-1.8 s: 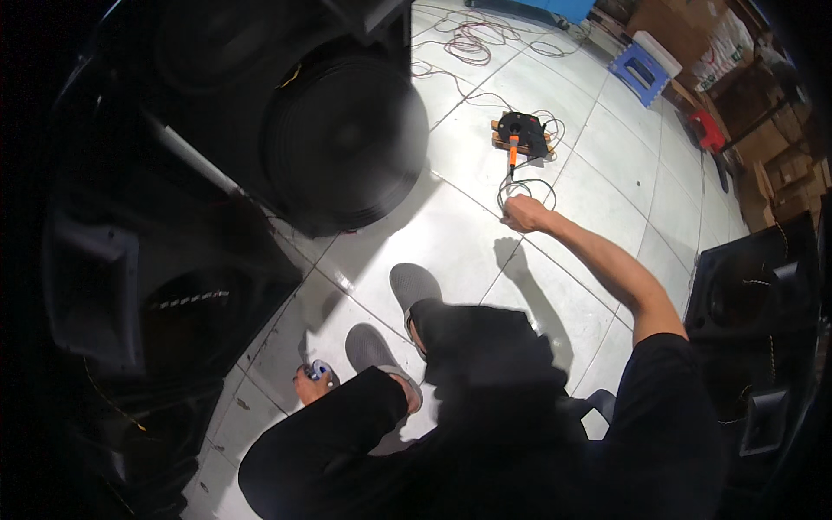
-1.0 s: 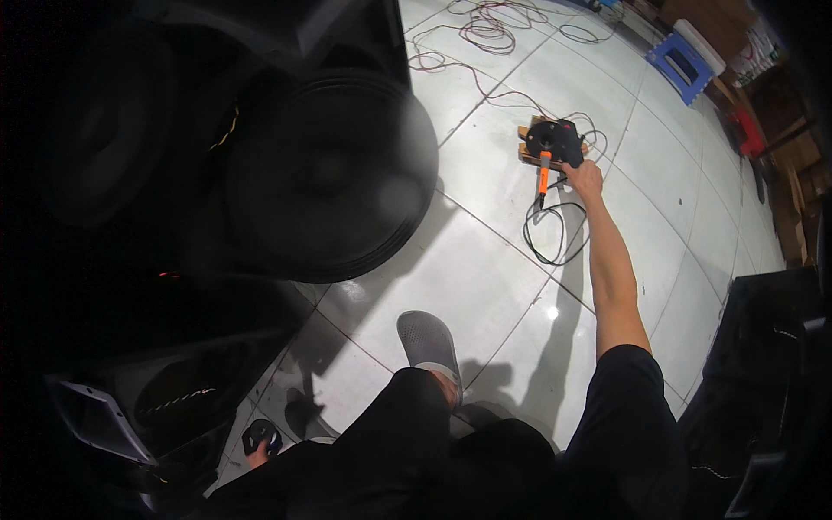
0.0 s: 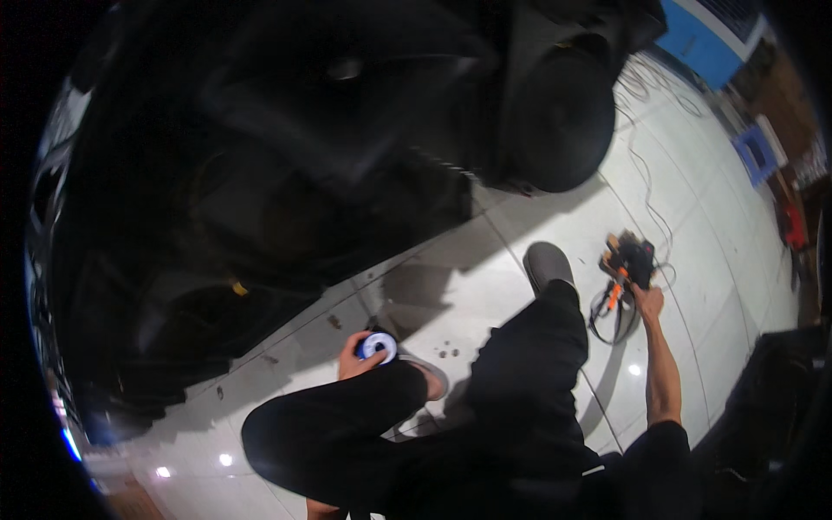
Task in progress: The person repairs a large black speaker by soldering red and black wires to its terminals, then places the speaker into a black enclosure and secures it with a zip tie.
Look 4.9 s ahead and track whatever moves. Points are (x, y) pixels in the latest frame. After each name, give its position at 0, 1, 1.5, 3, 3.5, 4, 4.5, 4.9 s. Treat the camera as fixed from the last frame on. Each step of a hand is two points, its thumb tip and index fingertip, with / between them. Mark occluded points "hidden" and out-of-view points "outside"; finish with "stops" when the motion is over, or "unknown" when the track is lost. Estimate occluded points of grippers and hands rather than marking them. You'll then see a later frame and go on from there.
soldering station with orange iron and power strip: (628, 260) (574, 282) hidden hidden hidden hidden (590, 275) (590, 275)
blue spool of solder wire: (377, 348) (397, 353) (428, 324) hidden hidden (400, 346) stops
black horn tweeter: (341, 84) hidden hidden (338, 100) (400, 121) (445, 125) (440, 152) (424, 165)
left hand: (386, 354)/(371, 335) (404, 360)/(399, 334) (427, 340)/(426, 322) unknown
right hand: (632, 285)/(646, 296) (594, 310)/(605, 307) (569, 272)/(576, 267) (366, 57)/(329, 27) (472, 97)/(473, 62) (496, 113)/(519, 98) (472, 151)/(498, 137) (467, 174)/(489, 151)

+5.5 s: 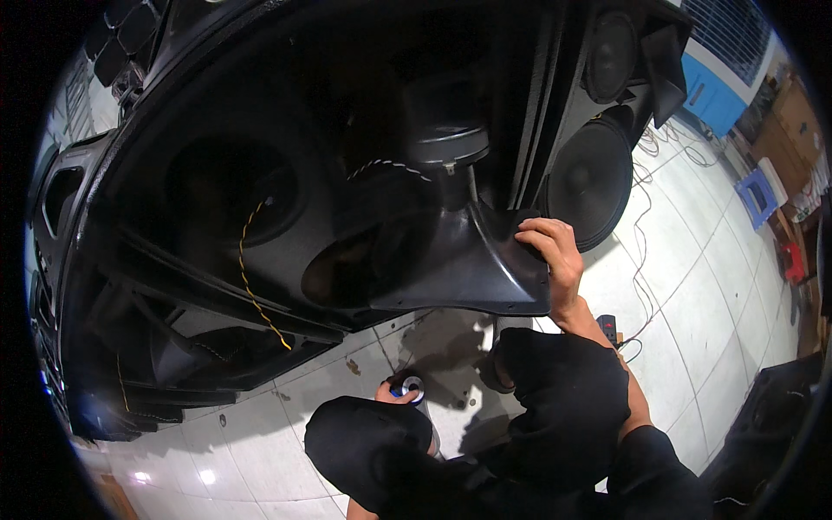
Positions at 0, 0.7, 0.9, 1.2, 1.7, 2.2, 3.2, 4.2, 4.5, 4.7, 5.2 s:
blue spool of solder wire: (407, 390) hidden hidden hidden hidden hidden hidden hidden (369, 401) stops
black horn tweeter: (462, 237) (444, 263) stops
black and white twisted wire: (387, 164) (387, 164) (380, 162) (381, 168) (367, 173) (348, 248) (489, 148) (465, 234) (412, 281) (403, 287) (389, 291)
left hand: (416, 392)/(405, 375) (386, 383)/(368, 379) (385, 390)/(367, 388) (383, 392)/(366, 389) (374, 351)/(353, 304) (398, 296)/(400, 273) (407, 309)/(407, 298) (381, 308)/(365, 251) (389, 284)/(393, 255) (371, 281)/(372, 271) (375, 293)/(375, 281)
right hand: (520, 253)/(525, 232) (428, 219)/(415, 207) (416, 188)/(409, 174) (409, 178)/(413, 171) (365, 177)/(390, 183) (298, 202)/(302, 228) (429, 123)/(410, 160) (421, 232)/(401, 232) (450, 282)/(462, 286) (463, 299)/(475, 299) (429, 286)/(420, 295)

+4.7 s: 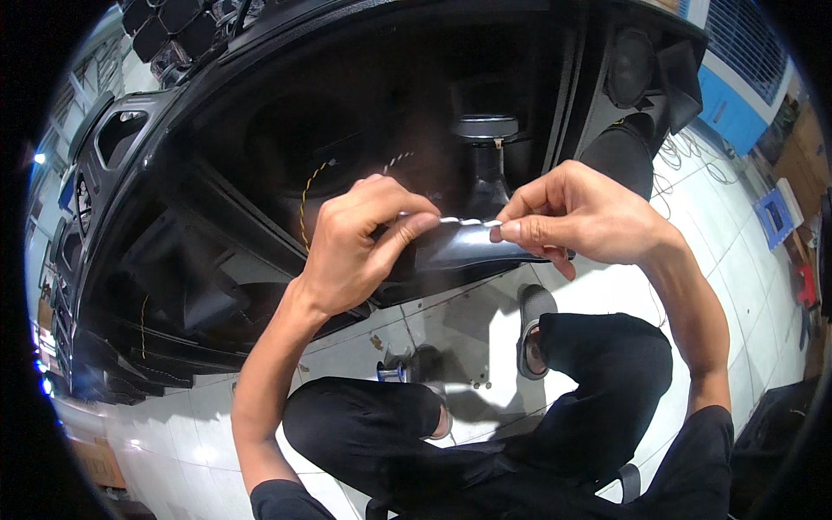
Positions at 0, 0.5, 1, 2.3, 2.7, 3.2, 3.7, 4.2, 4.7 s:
black and white twisted wire: (458, 221) (447, 221) (406, 222) (475, 209) (471, 166) (429, 203) (437, 217) (439, 249) (431, 228)
left hand: (427, 222)/(428, 214) (430, 231)/(430, 223) (401, 207)/(408, 195) (453, 220)/(450, 196) (413, 170)/(431, 175) (402, 224)/(409, 207) (412, 229)/(418, 216) (433, 251)/(435, 244) (433, 236)/(433, 218)
right hand: (504, 235)/(511, 246) (479, 219)/(468, 234) (462, 234)/(455, 227) (531, 197)/(532, 202) (541, 181)/(542, 186) (508, 199)/(502, 196) (489, 229)/(489, 188) (487, 254)/(480, 235) (516, 206)/(509, 193)

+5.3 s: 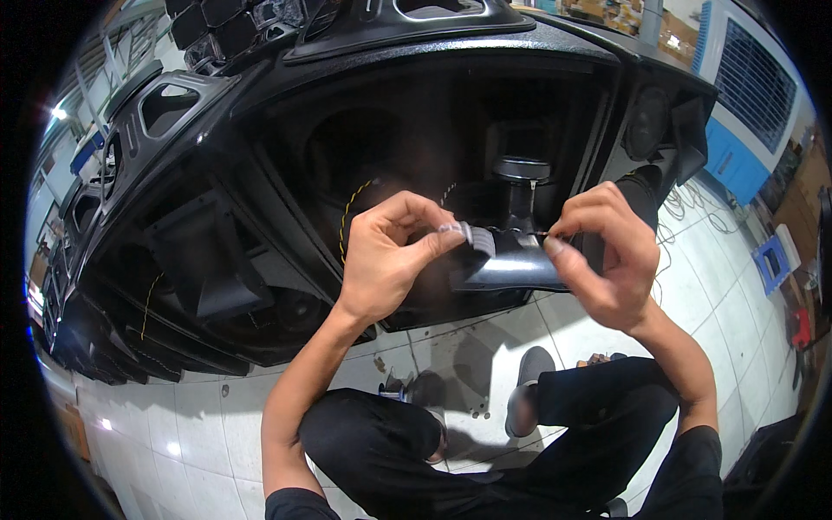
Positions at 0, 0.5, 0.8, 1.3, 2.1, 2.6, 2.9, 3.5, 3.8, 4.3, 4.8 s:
black and white twisted wire: (468, 234) (455, 276) (441, 264) (424, 256) (458, 282) (466, 275) (468, 281) (473, 277) (466, 276) (476, 280) (480, 272)
left hand: (460, 243)/(449, 227) (492, 270)/(499, 251) (495, 262)/(501, 249) (473, 223)/(474, 214) (500, 271)/(505, 252) (501, 261)/(504, 246) (508, 267)/(512, 247) (515, 267)/(520, 252) (508, 261)/(514, 245) (517, 269)/(523, 255) (519, 255)/(522, 240)
right hand: (554, 248)/(556, 234) (530, 261)/(526, 247) (543, 245)/(537, 232) (511, 342)/(514, 331) (543, 258)/(541, 248) (546, 256)/(544, 245) (543, 258)/(545, 248) (546, 259)/(549, 252) (553, 251)/(556, 223) (531, 261)/(542, 251) (541, 246)/(548, 238)

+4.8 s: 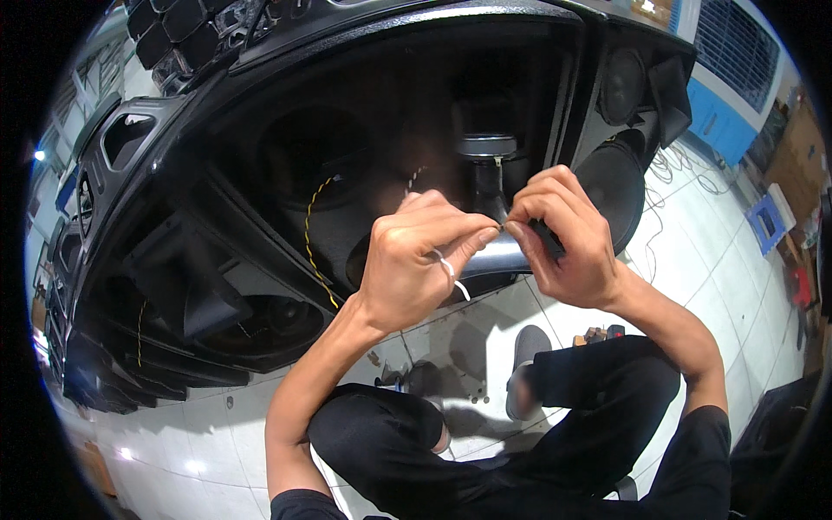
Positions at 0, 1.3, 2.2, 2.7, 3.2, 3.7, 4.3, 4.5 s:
black and white twisted wire: (445, 263) (458, 207) (466, 208) (468, 198) (470, 194) stops
left hand: (485, 239)/(487, 224) (467, 171)/(469, 158) (469, 172)/(470, 165) (471, 169)/(469, 158) (471, 167)/(470, 157) stops
right hand: (508, 227)/(515, 219) (503, 171)/(496, 170) (505, 177)/(504, 176) (500, 173)/(507, 170) (501, 197)/(495, 181) (501, 168)/(489, 167) (493, 174)/(496, 173) (488, 176)/(504, 180)

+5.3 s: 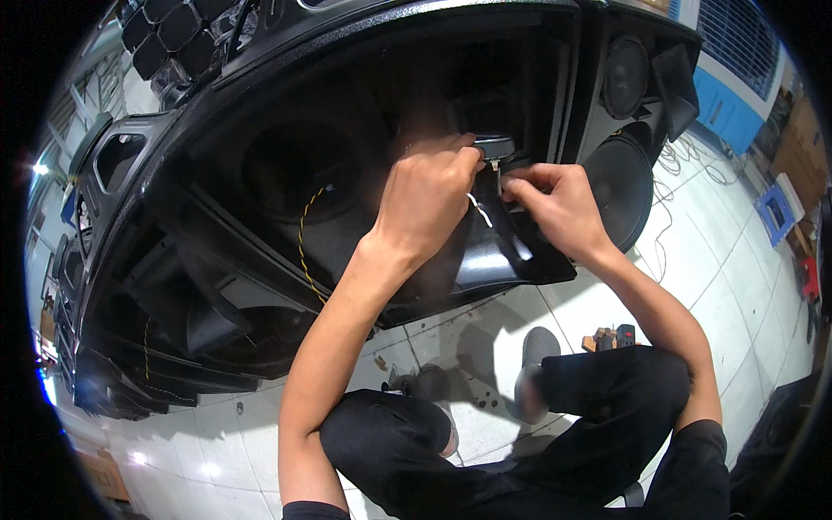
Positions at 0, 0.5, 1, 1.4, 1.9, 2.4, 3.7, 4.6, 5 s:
black and white twisted wire: (473, 201) (469, 201) (466, 201) (465, 201) (451, 205) (455, 198) stops
left hand: (468, 172)/(467, 161) (469, 172)/(468, 160) (468, 171)/(469, 159) (469, 172)/(469, 160) (459, 178)/(463, 147) (342, 229)/(345, 185) (468, 179)/(479, 139) stops
right hand: (504, 186)/(501, 179) (502, 170)/(484, 171) (502, 173)/(487, 173) (503, 174)/(491, 176) (511, 170)/(496, 174) (673, 257)/(667, 246) (502, 170)/(491, 141) stops

